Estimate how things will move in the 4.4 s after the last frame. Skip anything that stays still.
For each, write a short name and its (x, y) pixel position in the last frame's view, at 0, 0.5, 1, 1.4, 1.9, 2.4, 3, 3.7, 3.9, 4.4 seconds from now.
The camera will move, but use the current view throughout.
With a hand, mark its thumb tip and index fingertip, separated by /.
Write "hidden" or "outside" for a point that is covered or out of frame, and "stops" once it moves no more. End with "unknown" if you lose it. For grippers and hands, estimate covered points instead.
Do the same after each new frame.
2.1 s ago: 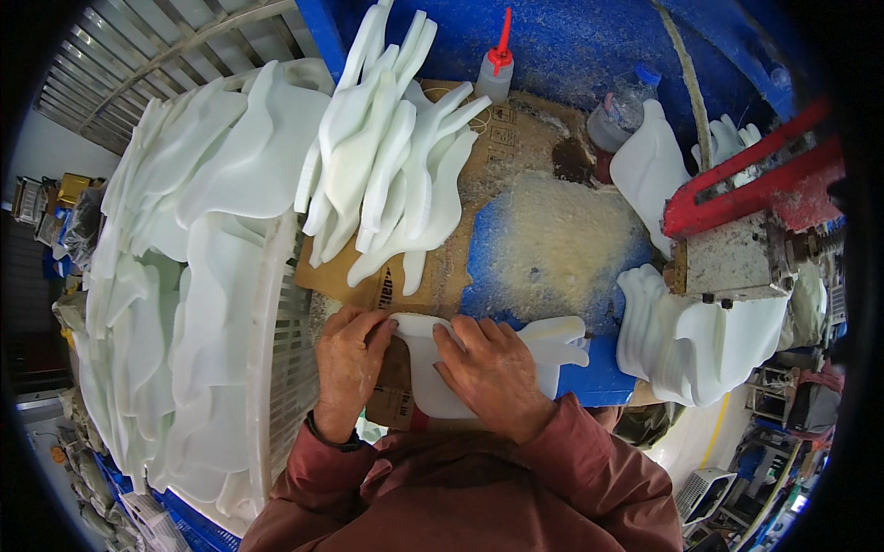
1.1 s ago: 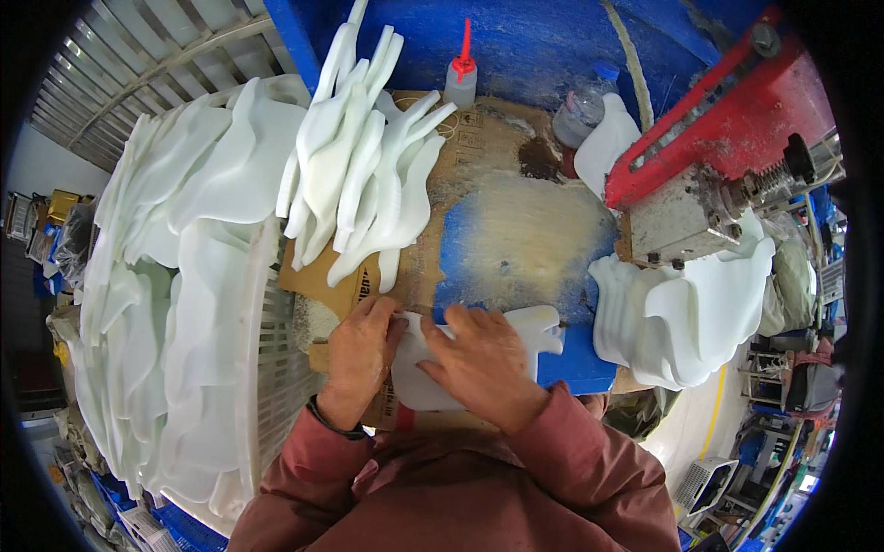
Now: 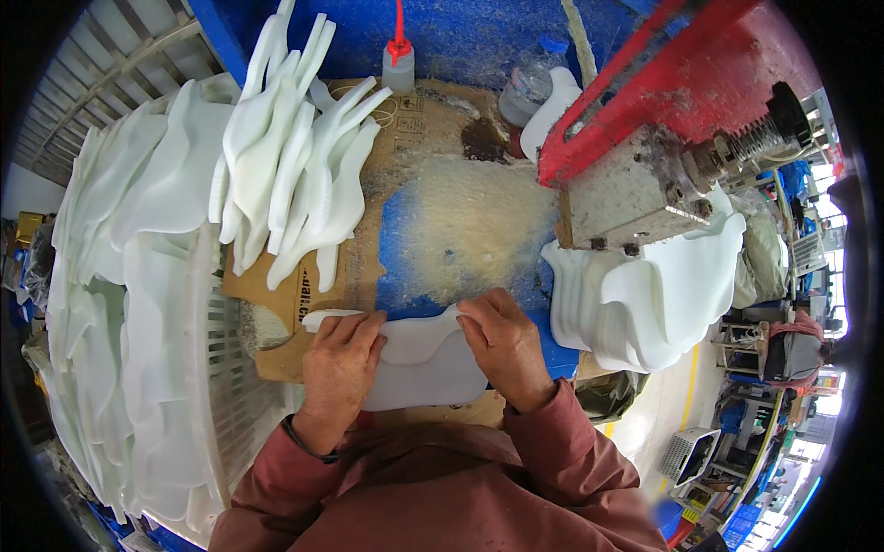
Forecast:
white contoured foam piece with padded edge: (420, 359) (416, 356) (416, 357) (417, 357) (418, 355) (419, 354) (417, 354) (421, 344) (420, 340) (413, 344)
left hand: (377, 342)/(380, 317) (427, 354)/(433, 330) (428, 351)/(434, 327) (428, 349)/(434, 325) (448, 345)/(454, 323) (448, 347)/(454, 321) (449, 346)/(454, 321) (440, 330)/(443, 309) (436, 324)/(439, 309) (478, 321)/(479, 301)
right hand: (466, 320)/(465, 308) (469, 321)/(469, 308) (476, 312)/(475, 304) (472, 311)/(470, 302) (495, 318)/(497, 307) (502, 305)/(503, 300) (500, 300)/(513, 299) (500, 291)/(512, 289) (506, 288)/(515, 285) (513, 316)/(511, 307)

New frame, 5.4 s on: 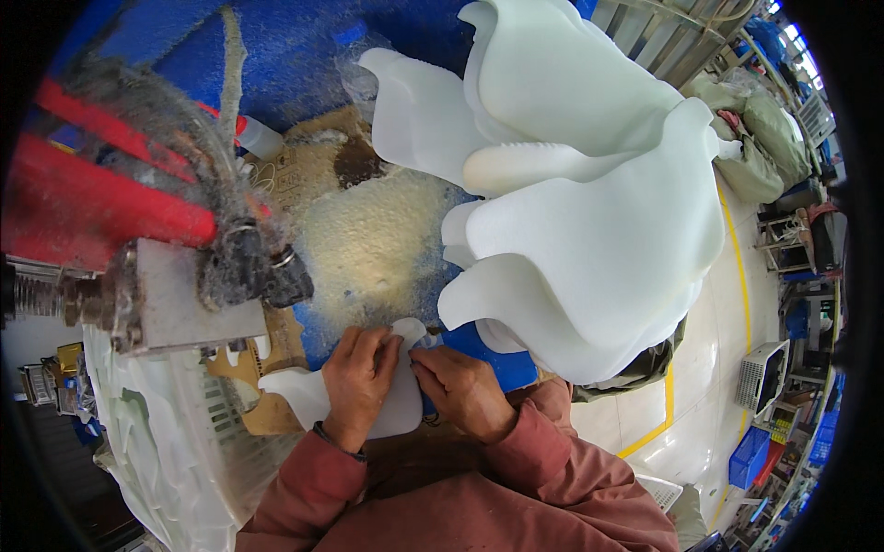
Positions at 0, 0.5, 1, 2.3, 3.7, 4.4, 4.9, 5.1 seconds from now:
white contoured foam piece with padded edge: (359, 391) (356, 392) (370, 380) (349, 392) (454, 304) (479, 296) (497, 304) (563, 312)
left hand: (393, 340)/(387, 334) (396, 337)/(391, 330) (352, 357)/(343, 357) (328, 448)/(338, 439) (339, 417)/(323, 397) stops
right hand: (418, 371)/(416, 356) (431, 357)/(412, 324) (447, 329)/(431, 309) (367, 431)/(333, 396) (481, 338)/(483, 304) (505, 330)/(498, 301) (525, 341)/(519, 311) (566, 368)/(560, 330)

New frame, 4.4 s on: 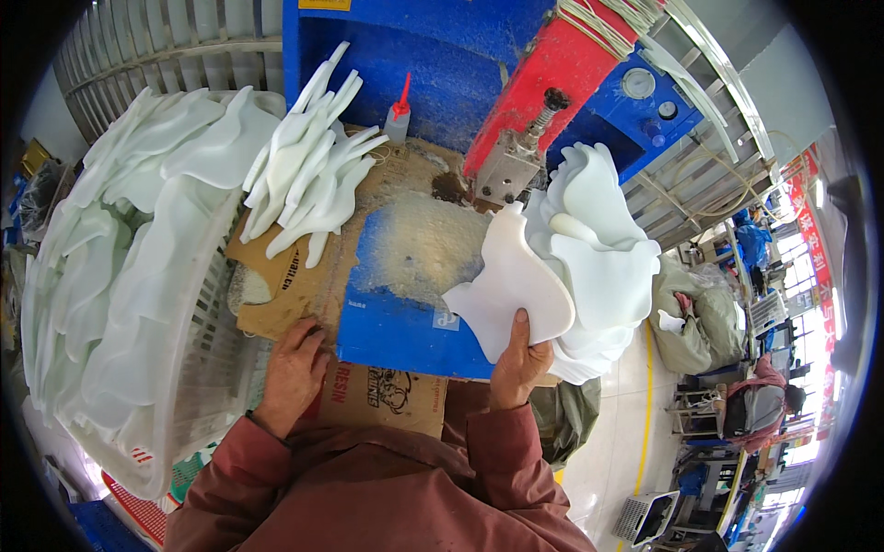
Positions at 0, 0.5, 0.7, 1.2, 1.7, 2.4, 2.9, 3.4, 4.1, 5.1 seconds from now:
white contoured foam piece with padded edge: (514, 290) (525, 296) (568, 302) (370, 393) (359, 367) (363, 381) (369, 391) (372, 398) (362, 384) (388, 379)
left hand: (322, 357)/(320, 335) (320, 358)/(320, 335) (321, 358)/(319, 335) (305, 349)/(359, 344) (270, 389)/(325, 356) (314, 395)/(308, 365) (318, 402)/(312, 372) (318, 404)/(317, 374) (314, 364)/(315, 348) (351, 386)/(349, 359)
right hand: (523, 314)/(520, 299) (536, 320)/(533, 307) (562, 333)/(559, 317) (422, 412)/(409, 391) (390, 395)/(370, 377) (438, 366)/(453, 318) (440, 368)/(441, 335) (439, 371)/(438, 351) (437, 351)/(422, 340) (443, 355)/(445, 331)

